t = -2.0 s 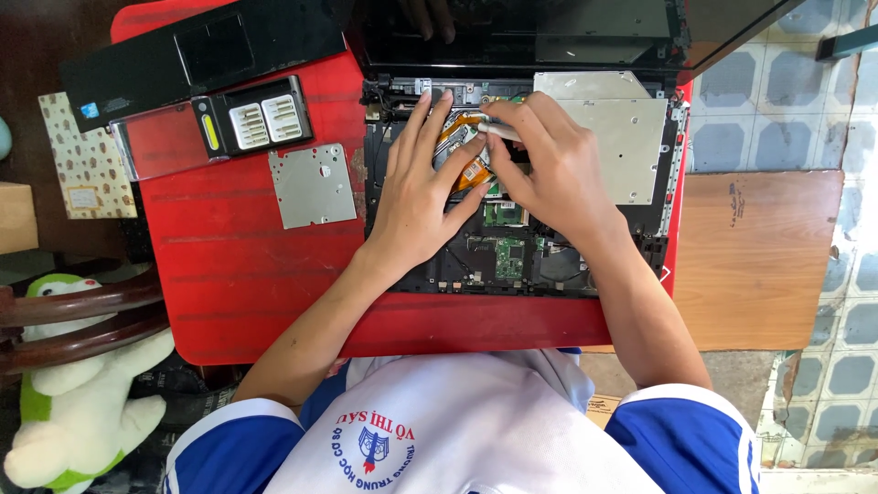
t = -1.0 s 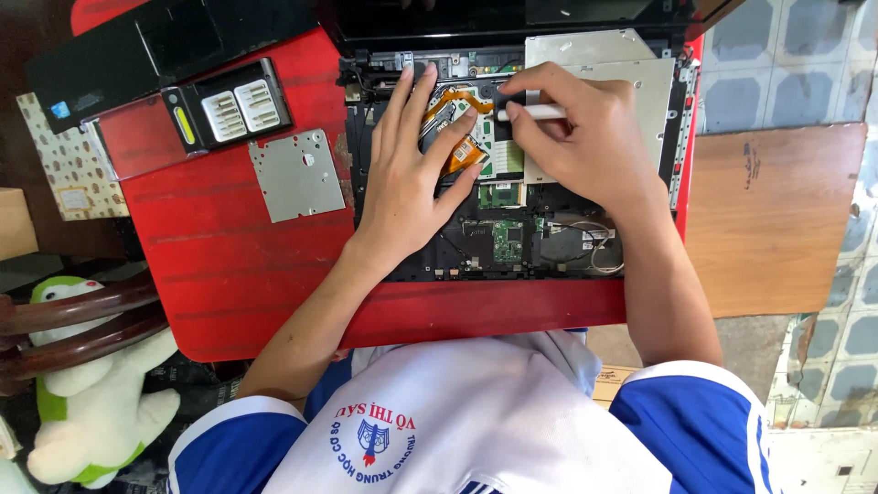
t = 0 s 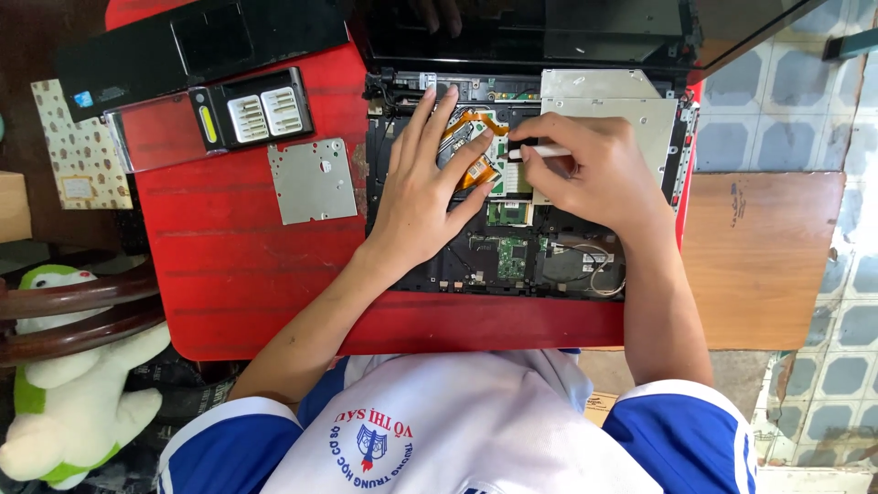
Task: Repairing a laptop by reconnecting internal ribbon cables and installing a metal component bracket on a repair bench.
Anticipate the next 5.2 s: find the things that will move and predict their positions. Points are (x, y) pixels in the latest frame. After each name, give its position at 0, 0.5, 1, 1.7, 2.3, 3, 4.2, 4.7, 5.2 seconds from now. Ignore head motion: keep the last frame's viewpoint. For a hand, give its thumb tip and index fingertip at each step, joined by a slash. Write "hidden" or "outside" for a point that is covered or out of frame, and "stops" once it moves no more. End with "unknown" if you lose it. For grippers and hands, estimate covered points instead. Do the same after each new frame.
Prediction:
right hand: (528, 147)/(516, 138) (530, 147)/(515, 141) (531, 149)/(515, 145) (521, 137)/(510, 127) (523, 147)/(500, 132) (519, 143)/(508, 127) stops

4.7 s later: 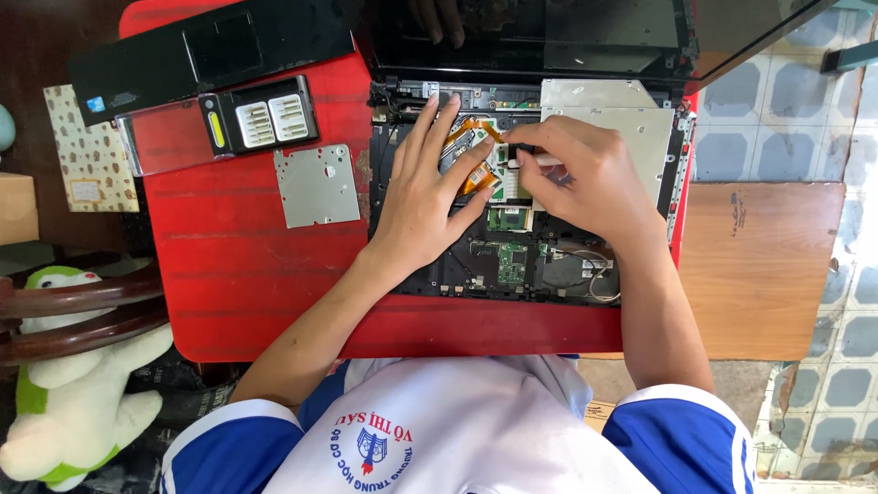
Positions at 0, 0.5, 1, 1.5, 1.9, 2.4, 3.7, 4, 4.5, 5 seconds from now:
left hand: (492, 182)/(494, 142) (493, 182)/(494, 141) (492, 181)/(493, 141) (491, 183)/(493, 141) (491, 183)/(493, 141) (492, 184)/(494, 143) (492, 181)/(494, 141) (493, 183)/(493, 142) (493, 182)/(480, 126) (492, 181)/(488, 139)
right hand: (524, 150)/(510, 141) (526, 152)/(508, 138) (525, 154)/(505, 138) (520, 154)/(498, 133) (521, 152)/(504, 135) (513, 149)/(504, 133) (522, 137)/(518, 121) stops

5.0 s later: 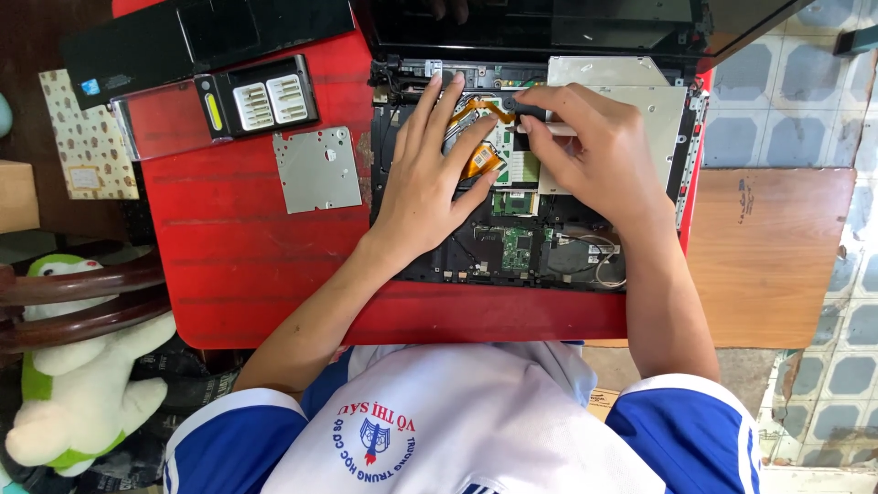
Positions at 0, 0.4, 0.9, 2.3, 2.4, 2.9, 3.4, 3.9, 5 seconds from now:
left hand: (497, 164)/(493, 120) (497, 164)/(479, 95) (498, 164)/(493, 123) (499, 165)/(469, 90) (500, 163)/(469, 88) (497, 164)/(497, 119) (497, 164)/(488, 126) (499, 165)/(489, 116) (500, 162)/(499, 108)

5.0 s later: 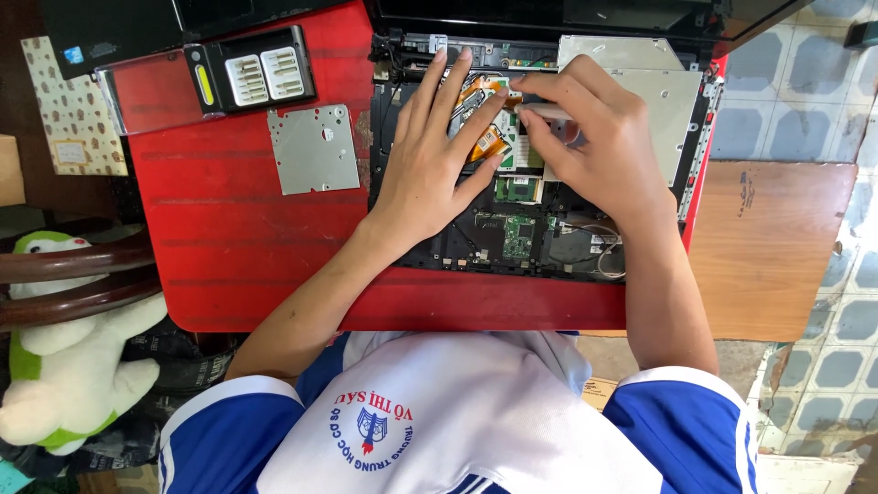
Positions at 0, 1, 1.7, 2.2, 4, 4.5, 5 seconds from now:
white precision screwdriver: (550, 113) (581, 94) (570, 104) (564, 85) hidden hidden hidden
perforated silver metal plate: (314, 148) (316, 147) (275, 148) (482, 45) (483, 92) (488, 92) (495, 101)
left hand: (504, 146)/(505, 89) (351, 164)/(288, 134) (281, 183)/(263, 131) (424, 70)/(480, 30) (485, 120)/(501, 116) (484, 123)/(500, 112) (489, 129)/(506, 124)
right hand: (525, 107)/(515, 84) (557, 81)/(556, 58) (550, 93)/(539, 77) (570, 80)/(547, 60) unknown

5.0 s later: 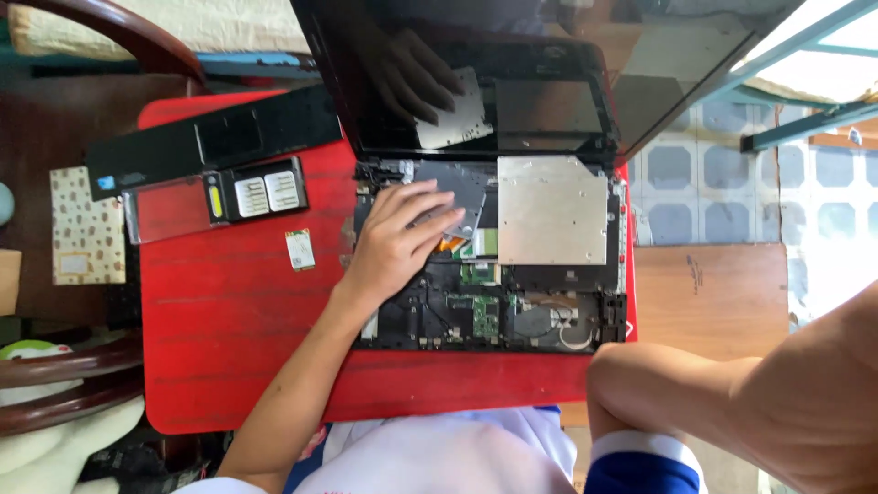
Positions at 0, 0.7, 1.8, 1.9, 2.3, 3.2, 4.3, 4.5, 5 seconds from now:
white precision screwdriver: hidden hidden hidden hidden hidden (525, 211) (543, 189) stops
perforated silver metal plate: (451, 198) (449, 200) (454, 194) (453, 195) (452, 194) (449, 195) (468, 192) (458, 189) (462, 188)
left hand: (449, 219)/(461, 214) (445, 223)/(459, 218) (446, 222)/(462, 213) (445, 221)/(461, 212) (448, 218)/(462, 213) (455, 228)/(482, 222) (433, 211)/(430, 212) (429, 211)/(423, 212) (443, 225)/(444, 209)
right hand: outside/(876, 374) outside (843, 390)/(761, 347) (832, 378)/(752, 329) (812, 309)/(729, 239) (488, 220)/(494, 199) (509, 205)/(523, 192) (509, 207)/(527, 185) (508, 204)/(523, 191)

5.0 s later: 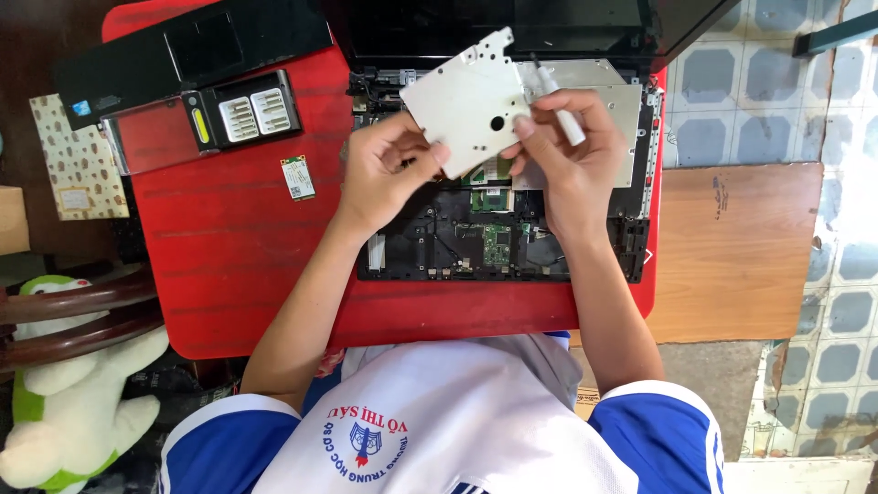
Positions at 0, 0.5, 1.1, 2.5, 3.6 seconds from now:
white precision screwdriver: (562, 110) (596, 99) (533, 103) (521, 111) (510, 123)
perforated silver metal plate: (468, 106) (505, 136) (445, 123) (444, 128) (445, 136)
left hand: (446, 150)/(447, 131) (354, 90)/(371, 96) (417, 129)/(415, 123) (410, 122)/(411, 140) (418, 127)/(408, 150)
right hand: (520, 124)/(538, 108) (568, 99)/(581, 103) (480, 138)/(505, 107) (481, 140)/(491, 112) (478, 158)/(486, 128)

